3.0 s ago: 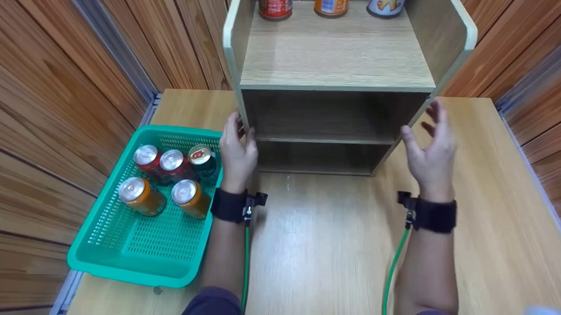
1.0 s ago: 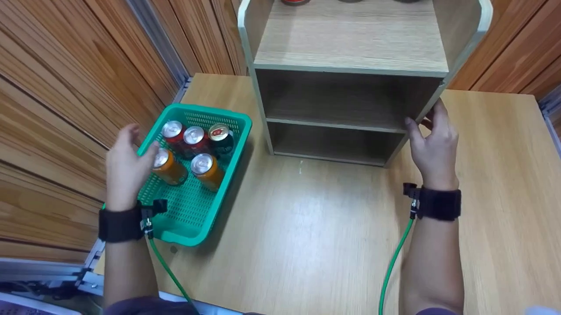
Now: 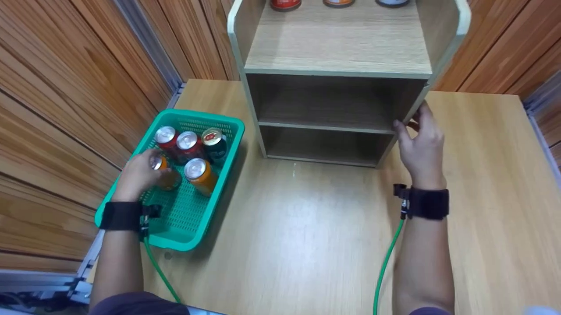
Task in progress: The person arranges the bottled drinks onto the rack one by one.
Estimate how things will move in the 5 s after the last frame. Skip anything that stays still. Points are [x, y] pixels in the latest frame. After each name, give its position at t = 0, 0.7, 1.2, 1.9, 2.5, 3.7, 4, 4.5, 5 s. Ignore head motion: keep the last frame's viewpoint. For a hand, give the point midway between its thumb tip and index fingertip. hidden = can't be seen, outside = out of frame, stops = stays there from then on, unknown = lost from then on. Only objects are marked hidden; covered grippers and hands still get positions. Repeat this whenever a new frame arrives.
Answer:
orange soda can: [165, 172] [150, 167] [177, 159] [275, 172] [313, 191] [324, 199] [324, 199] [324, 198] [319, 197]
left hand: [172, 160] [153, 152] [181, 145] [284, 162] [325, 185] [335, 197] [335, 197] [336, 197] [332, 166]

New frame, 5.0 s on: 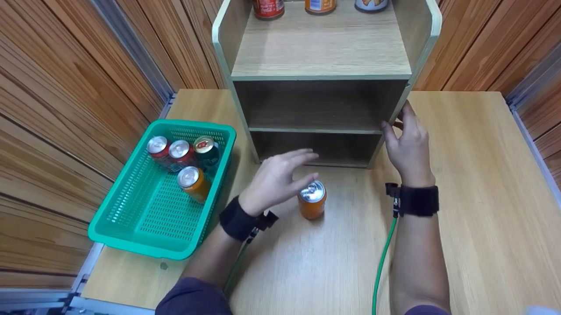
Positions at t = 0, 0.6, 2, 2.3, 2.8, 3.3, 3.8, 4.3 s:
orange soda can: [312, 199] [312, 199] [312, 199] [312, 199] [312, 199] [311, 199] [314, 196] [326, 164]
left hand: [322, 167] [290, 125] [249, 105] stops
right hand: [394, 110] [393, 111] [395, 113] [340, 149] [314, 186] [311, 197] [314, 194] [326, 161]

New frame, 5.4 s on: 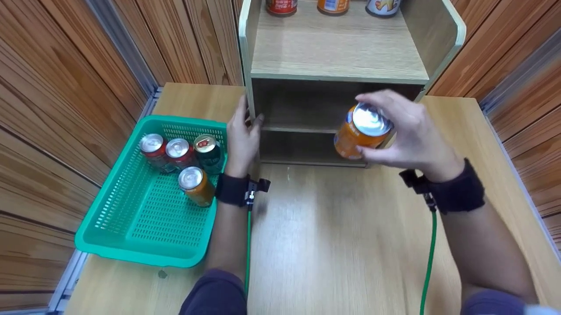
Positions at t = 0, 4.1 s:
orange soda can: [362, 131] [278, 28]

